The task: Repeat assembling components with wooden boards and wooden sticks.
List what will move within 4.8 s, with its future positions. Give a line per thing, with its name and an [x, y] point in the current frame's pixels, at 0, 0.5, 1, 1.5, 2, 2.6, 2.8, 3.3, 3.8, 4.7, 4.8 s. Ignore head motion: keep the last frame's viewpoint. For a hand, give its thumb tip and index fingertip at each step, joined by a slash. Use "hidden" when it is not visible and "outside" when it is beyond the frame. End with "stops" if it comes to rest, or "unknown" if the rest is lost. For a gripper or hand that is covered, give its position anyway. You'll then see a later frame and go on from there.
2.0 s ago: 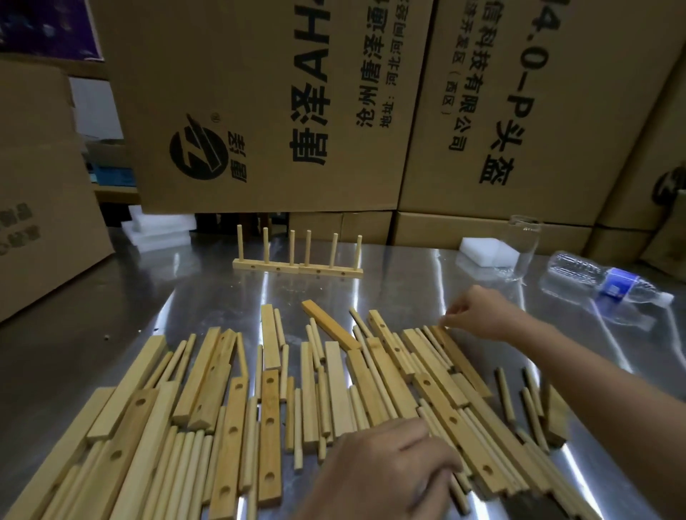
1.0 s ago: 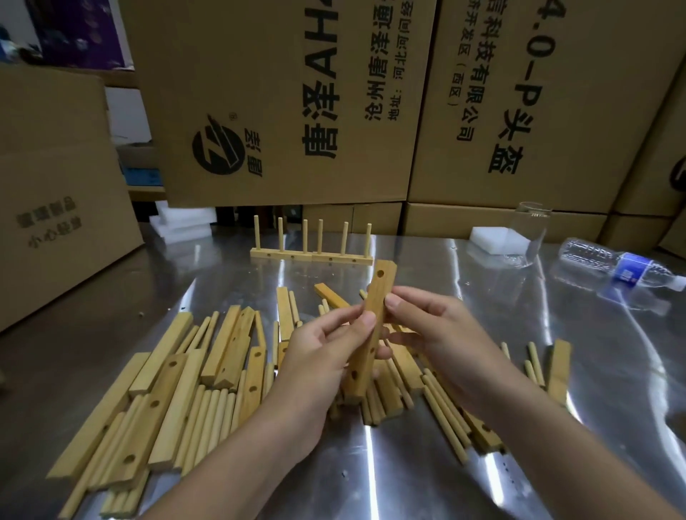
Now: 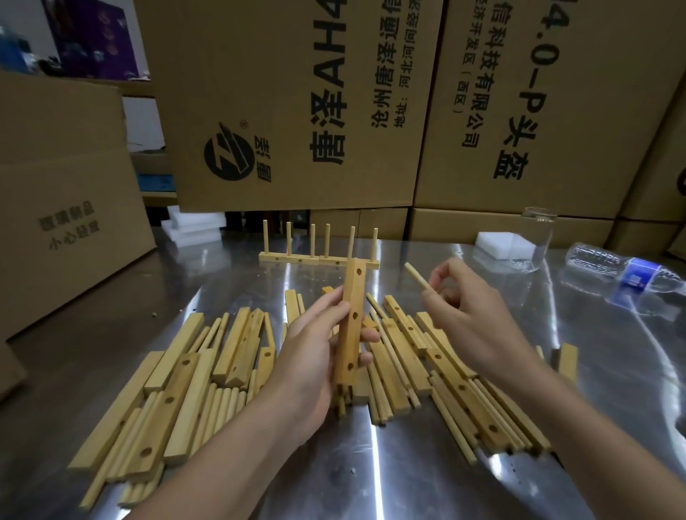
amber wooden board with holes: [350, 322] [360, 329] [368, 335] [383, 334] [380, 327] [375, 325] [377, 322] [345, 334] [335, 340] [350, 340] [350, 341]
round wooden dowel: [427, 286] [423, 311] [424, 313] hidden hidden [408, 307] [414, 306] [395, 289] [374, 279] [400, 284] [400, 285]
round wooden dowel: hidden hidden hidden hidden hidden hidden hidden [441, 327] [448, 297] [401, 348] [400, 349]
left hand: [343, 302]/[356, 286] [356, 311]/[384, 287] [367, 320]/[392, 295] [379, 326]/[404, 294] [378, 323]/[398, 291] [374, 322]/[397, 284] [379, 319]/[395, 285] [346, 323]/[367, 307] [340, 320]/[360, 310] [351, 320]/[371, 302] [350, 321]/[369, 302]
right hand: [423, 288]/[425, 292] [414, 312]/[409, 308] [414, 315]/[409, 311] [413, 314]/[414, 342] [414, 308]/[412, 326] [417, 305]/[415, 338] [427, 284]/[404, 321] [452, 331]/[454, 340] [455, 308]/[454, 316] [381, 355]/[390, 349] [376, 355]/[391, 352]

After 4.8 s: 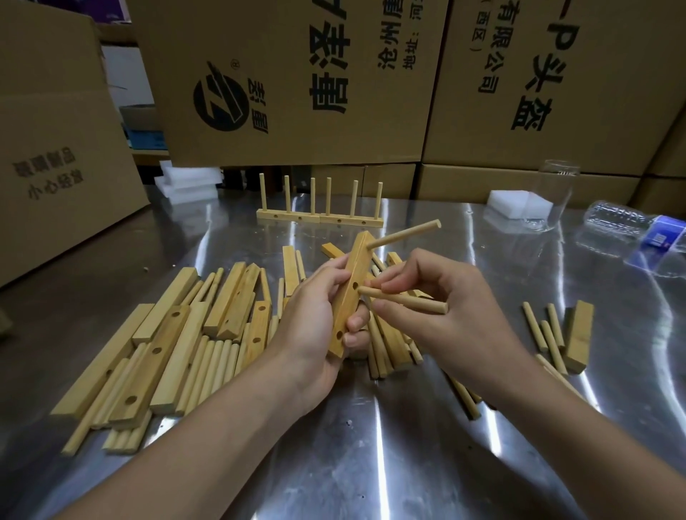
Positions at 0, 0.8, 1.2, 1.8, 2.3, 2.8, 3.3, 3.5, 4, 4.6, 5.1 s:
amber wooden board with holes: [349, 295] [360, 282] [364, 261] [363, 269] [367, 261] [325, 287] [322, 287] [325, 285] [318, 288] [325, 285] [342, 273]
round wooden dowel: [404, 234] [424, 236] [427, 240] [420, 249] [425, 248] [363, 223] [364, 231] [371, 234] [351, 217] [363, 216] [401, 221]
round wooden dowel: [402, 299] [402, 289] [380, 283] [377, 291] [373, 279] [369, 268] [367, 275] [372, 279] [355, 257] [368, 259] [396, 279]
round wooden dowel: hidden hidden hidden hidden hidden hidden [464, 287] [471, 287] [441, 261] [353, 332] [380, 340]
left hand: [348, 271]/[369, 251] [356, 252]/[385, 237] [359, 251]/[378, 231] [355, 260]/[377, 245] [364, 260]/[376, 236] [310, 249]/[338, 245] [312, 254]/[339, 251] [319, 254]/[344, 258] [317, 258]/[347, 254] [324, 253]/[357, 252] [333, 238]/[373, 245]
right hand: [376, 305]/[392, 302] [382, 291]/[378, 281] [381, 295]/[374, 318] [379, 292]/[361, 293] [390, 287]/[384, 324] [474, 265]/[454, 300] [472, 262]/[457, 300] [473, 289]/[470, 305] [428, 276]/[420, 268] [353, 335]/[360, 330] [346, 335]/[356, 359]

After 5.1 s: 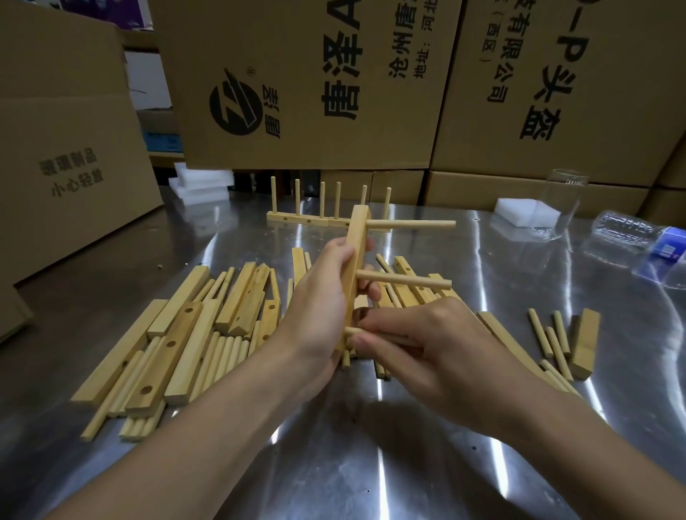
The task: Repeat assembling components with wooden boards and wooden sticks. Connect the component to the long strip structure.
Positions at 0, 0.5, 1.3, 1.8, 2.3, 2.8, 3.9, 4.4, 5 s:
amber wooden board with holes: [352, 273] [369, 223] [370, 226] [339, 263] [381, 233] hidden hidden hidden [369, 221]
round wooden dowel: [411, 224] [434, 217] [434, 214] [361, 187] [369, 174] hidden hidden hidden [346, 196]
round wooden dowel: [404, 280] [415, 284] [420, 283] [386, 238] [414, 198] hidden hidden hidden [373, 199]
round wooden dowel: [388, 338] [395, 340] [408, 344] [410, 289] [456, 222] hidden hidden hidden [396, 201]
wooden rack with three pegs: [297, 219] [297, 219] [297, 219] [297, 219] [297, 219] [297, 219] hidden hidden [244, 206]
wooden rack with three pegs: [343, 223] [343, 223] [343, 223] [343, 223] [343, 223] [343, 223] hidden hidden [306, 213]
left hand: [345, 239]/[383, 247] [371, 225]/[394, 229] [375, 232]/[397, 237] [324, 220]/[354, 221] [360, 271]/[371, 254] unknown
right hand: [356, 333]/[365, 356] [352, 326]/[356, 363] [366, 311]/[369, 346] [383, 313]/[363, 297] [423, 254]/[416, 251] unknown

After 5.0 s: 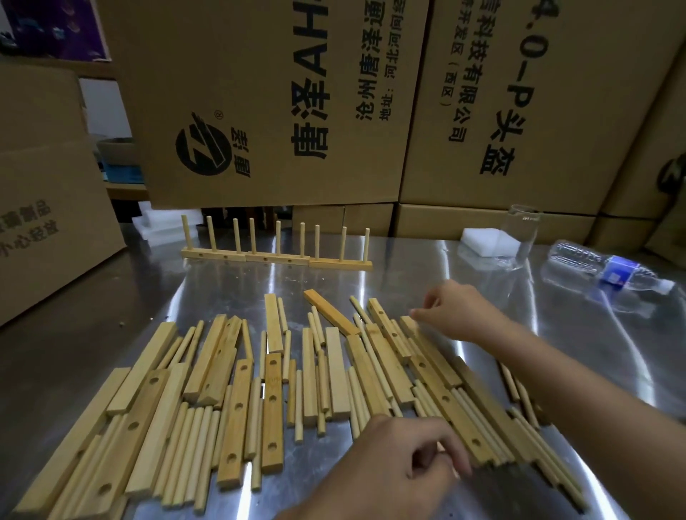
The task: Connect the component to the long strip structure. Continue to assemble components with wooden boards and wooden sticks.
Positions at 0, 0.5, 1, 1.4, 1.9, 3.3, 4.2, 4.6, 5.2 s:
pale wooden board with holes: [431, 351] [432, 343] [373, 360] [352, 357] [358, 358] [344, 376] [360, 362] [358, 360] [345, 362]
round wooden dowel: hidden hidden hidden hidden [434, 367] [406, 345] [423, 350] [394, 342] [420, 322]
left hand: [446, 449]/[470, 467] [433, 426]/[459, 448] [353, 329]/[371, 319] [332, 323]/[328, 308] [337, 328]/[333, 310] [353, 334]/[377, 320] [384, 363]/[383, 301] [380, 350]/[376, 290] [352, 331]/[372, 345]
right hand: [410, 310]/[424, 317] [426, 334]/[447, 352] [383, 350]/[352, 363] [448, 337]/[441, 340] [426, 350]/[435, 358] [404, 347]/[393, 338] [399, 338]/[385, 340] [403, 327]/[389, 371] [428, 318]/[427, 326]

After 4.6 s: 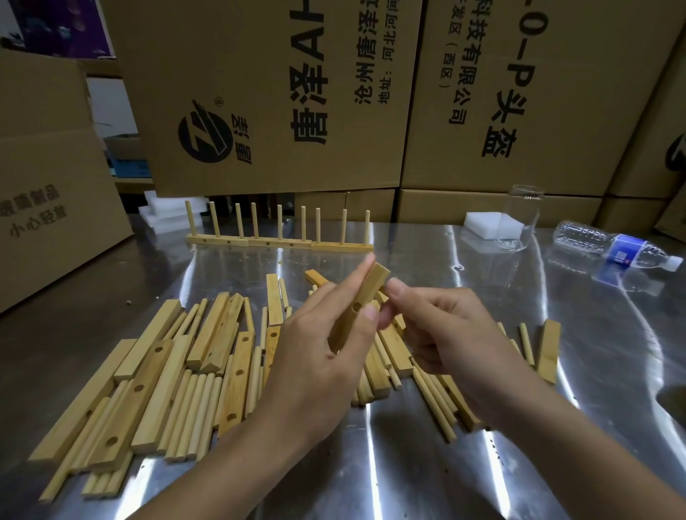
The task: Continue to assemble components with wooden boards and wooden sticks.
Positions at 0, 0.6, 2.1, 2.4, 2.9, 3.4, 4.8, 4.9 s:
pale wooden board with holes: [352, 318] [340, 324] [373, 304] [352, 352] [358, 316] [345, 357] [340, 354] [338, 352]
round wooden dowel: [385, 299] [411, 280] [399, 293] [420, 309] [415, 305] [382, 286] [365, 275] [365, 274]
left hand: [371, 306]/[368, 250] [346, 293]/[365, 306] [369, 302]/[377, 256] [353, 295]/[387, 326] [358, 306]/[370, 313] [343, 313]/[372, 334] [347, 310]/[376, 309] [350, 308]/[377, 306]
right hand: [393, 283]/[381, 328] [419, 276]/[418, 285] [410, 292]/[389, 321] [398, 306]/[404, 310] [386, 292]/[393, 314] [517, 222]/[456, 254] [435, 302]/[431, 294] [438, 295]/[438, 290]

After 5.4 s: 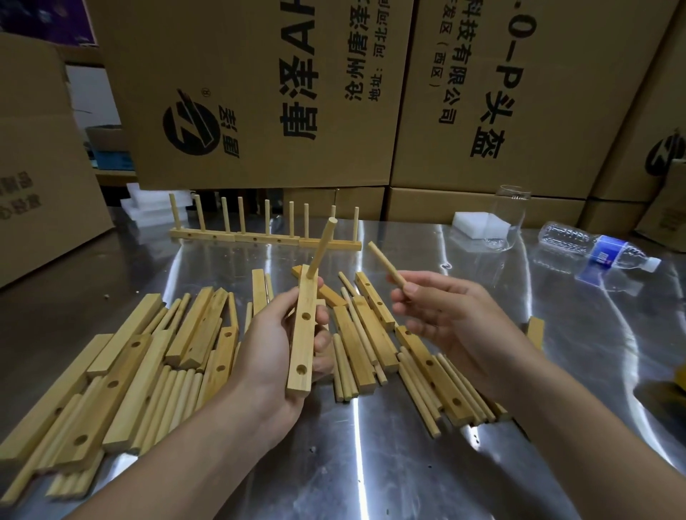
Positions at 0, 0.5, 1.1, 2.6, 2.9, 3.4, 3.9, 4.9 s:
pale wooden board with holes: [303, 330] [306, 327] [323, 327] [294, 318] [300, 318] [318, 318] [321, 285] [298, 324]
round wooden dowel: [322, 248] [341, 250] [382, 271] [334, 251] [343, 246] [377, 272] [379, 273] [315, 246]
round wooden dowel: [392, 271] [362, 321] [370, 327] [341, 318] [345, 311] [347, 324] [333, 326] [325, 295]
left hand: [306, 287]/[334, 281] [306, 281]/[336, 296] [325, 269]/[345, 248] [291, 266]/[313, 265] [297, 267]/[322, 278] [320, 266]/[344, 246] [326, 276]/[340, 243] [282, 273]/[320, 272]
right hand: [406, 289]/[389, 281] [352, 319]/[358, 334] [351, 330]/[338, 323] [354, 327]/[359, 314] [354, 323]/[349, 310] [345, 327]/[336, 328] [345, 318]/[347, 365] [418, 311]/[398, 300]

